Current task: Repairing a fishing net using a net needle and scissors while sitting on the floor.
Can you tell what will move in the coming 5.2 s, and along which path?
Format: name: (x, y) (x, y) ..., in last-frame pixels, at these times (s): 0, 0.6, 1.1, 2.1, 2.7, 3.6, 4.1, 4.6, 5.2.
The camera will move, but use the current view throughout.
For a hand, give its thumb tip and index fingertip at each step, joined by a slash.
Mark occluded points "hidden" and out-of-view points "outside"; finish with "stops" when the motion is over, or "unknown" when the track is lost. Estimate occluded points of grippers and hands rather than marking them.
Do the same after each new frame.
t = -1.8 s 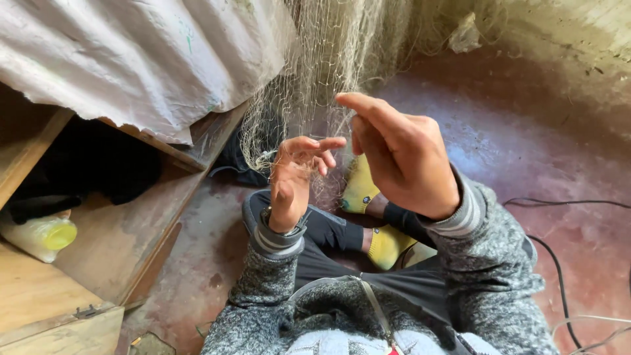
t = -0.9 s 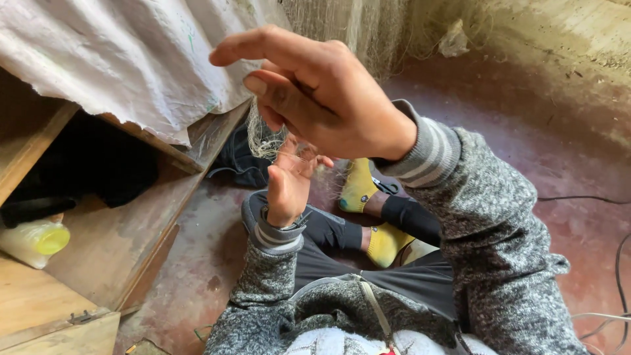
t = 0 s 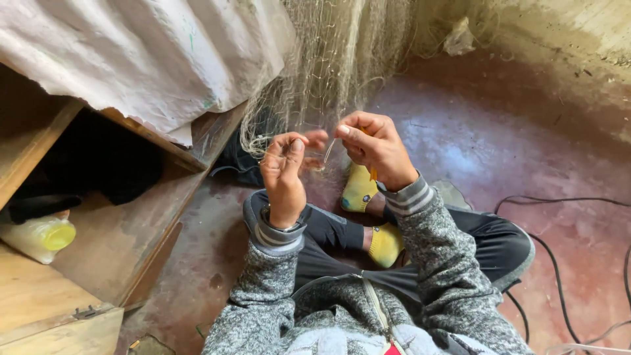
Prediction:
translucent fishing net: (330, 59) (347, 67) (360, 103) (405, 116) (387, 91) (367, 78) (381, 69) (369, 86) (359, 98)
yellow net needle: (372, 170) (384, 184) (386, 220) (399, 221) hidden hidden hidden hidden hidden
left hand: (296, 141)/(304, 143) (307, 146)/(314, 151) (325, 154)/(328, 148) (364, 165)/(359, 149) (316, 151)/(340, 147) (319, 140)/(327, 138) (247, 267)/(226, 254) unknown
right hand: (341, 129)/(337, 132) (373, 131)/(362, 128) (389, 184)/(373, 175) (415, 167)/(406, 155) (393, 161)/(394, 142) (366, 174)/(360, 170) (383, 155)/(377, 154) (377, 156)/(372, 156) (368, 159)/(363, 158)

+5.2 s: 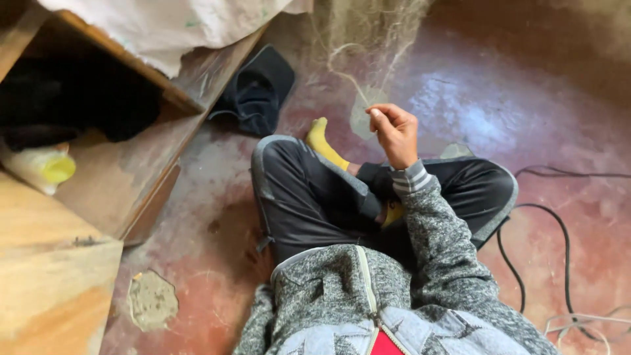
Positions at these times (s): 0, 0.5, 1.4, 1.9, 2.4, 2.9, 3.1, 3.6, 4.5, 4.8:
translucent fishing net: (370, 35) (355, 40) (359, 31) (363, 29) (373, 27) (377, 41) (382, 27) (385, 11) (377, 19) (392, 19)
yellow net needle: hidden hidden hidden (383, 139) (391, 138) (399, 142) (407, 146) (409, 147) (400, 167) (396, 176)
yellow bottle with green string: (223, 271) (223, 271) (223, 271) (223, 271) outside (190, 261) (195, 183) (132, 170) (97, 213) (97, 213)
left hand: (276, 242)/(267, 231) outside outside unknown
right hand: (374, 111)/(369, 110) (363, 110)/(358, 112) (359, 102)/(355, 104) (365, 94)/(362, 96) (375, 92)/(372, 92) (388, 96)/(383, 96) (400, 97)/(394, 99) (405, 98)/(400, 98) (395, 111)/(389, 107) (402, 125)/(393, 116)

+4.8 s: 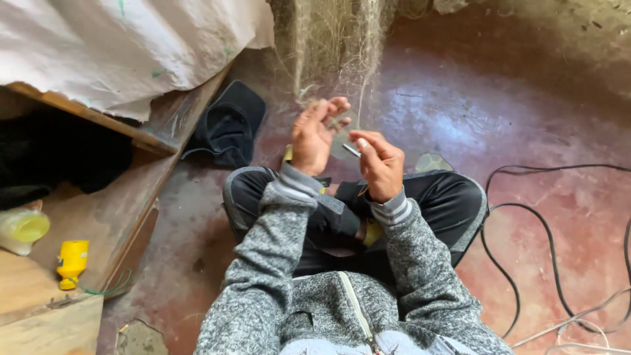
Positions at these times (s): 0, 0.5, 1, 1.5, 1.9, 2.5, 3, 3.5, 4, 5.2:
translucent fishing net: (337, 44) (312, 44) (306, 41) (321, 39) (324, 31) (316, 33) (302, 22) (293, 27) (294, 32) (282, 16)
yellow net needle: (363, 190) (364, 175) (365, 160) (388, 169) (388, 172) (394, 166) (401, 175) (379, 175) (364, 159) (411, 110)
left hand: (323, 104)/(334, 109) (293, 126)/(322, 116) (242, 108)/(252, 115) (268, 110)/(271, 121) (299, 98)/(309, 86) (271, 105)/(279, 112) (254, 101)/(262, 116) (250, 104)/(255, 118) (247, 112)/(255, 126) (233, 111)/(245, 114)
right hand: (361, 141)/(353, 133) (336, 100)/(328, 81) (364, 111)/(360, 110) (390, 121)/(386, 120) (388, 125)/(383, 124) (412, 132)/(414, 109) (408, 160)/(418, 125) (402, 138)/(392, 129) (375, 147)/(370, 146) (410, 115)/(397, 93)

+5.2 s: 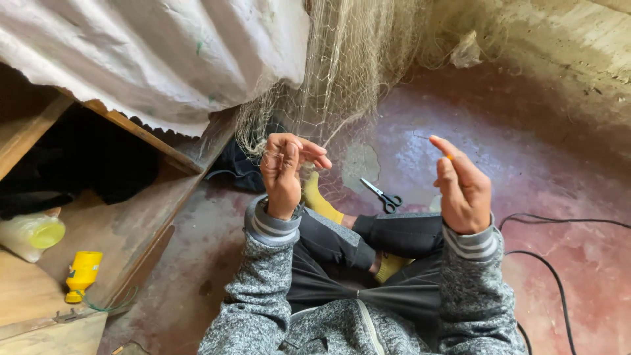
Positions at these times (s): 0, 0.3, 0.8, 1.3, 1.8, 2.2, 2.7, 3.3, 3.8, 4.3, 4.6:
translucent fishing net: (345, 69) (341, 60) (327, 55) (320, 61) stops
yellow net needle: (449, 158) (396, 157) (365, 152) (366, 166) (368, 170) (373, 169) (376, 155) (400, 148) (443, 144) (528, 128) (502, 133)
left hand: (289, 144)/(297, 148) (290, 139)/(299, 145) (294, 129)/(302, 134) (296, 139)/(303, 143) (296, 140)/(304, 147) stops
right hand: (447, 162)/(436, 142) (400, 154)/(392, 134) (363, 148)/(357, 147) (364, 163)/(359, 157) (367, 169)/(363, 165) (372, 165)/(368, 164) (374, 152)/(375, 141) (399, 143)/(396, 136) (449, 136)/(447, 128) (523, 131)/(518, 122) (524, 126)/(488, 117)

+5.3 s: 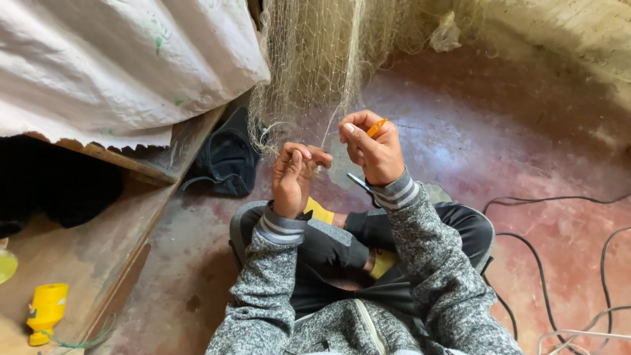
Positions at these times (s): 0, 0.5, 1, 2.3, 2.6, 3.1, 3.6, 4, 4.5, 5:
yellow net needle: (376, 128) (412, 244) (425, 318) (407, 338) stops
black-handled scissors: (363, 186) (363, 186) (363, 186) (362, 181) (380, 173) (336, 158) (336, 155) (360, 174) (331, 167) (329, 163)
left hand: (294, 152)/(306, 158) (296, 157)/(306, 162) (295, 157)/(305, 163) (284, 150)/(292, 155) (288, 148)/(296, 154) (287, 146)/(295, 153) (287, 147)/(296, 154) (287, 148)/(295, 155) (296, 153)/(306, 159) (299, 155)/(310, 161)
right hand: (347, 126)/(343, 126) (415, 229)/(390, 225) (476, 333)/(458, 317) (368, 195)/(369, 184) (379, 182)/(381, 162) (341, 174)/(348, 158) (343, 171)/(348, 155) (359, 194)/(360, 172) (335, 195)/(326, 183) (327, 191)/(322, 179)

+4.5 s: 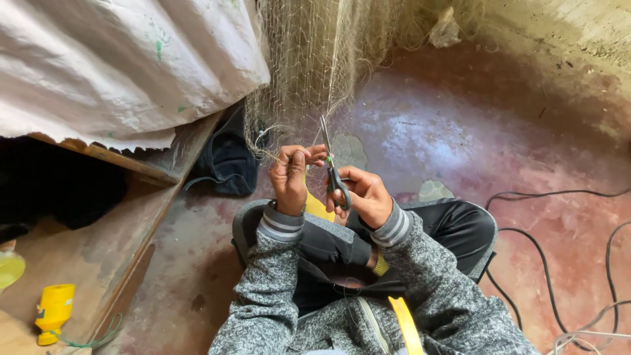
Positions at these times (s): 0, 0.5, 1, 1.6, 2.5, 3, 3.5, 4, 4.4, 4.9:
right hand: (335, 193)/(327, 182) (327, 190)/(322, 178) (324, 190)/(322, 178) (325, 192)/(324, 180) (322, 193)/(322, 182) (319, 192)/(319, 181) (315, 200)/(317, 188) (314, 194)/(316, 183) stops

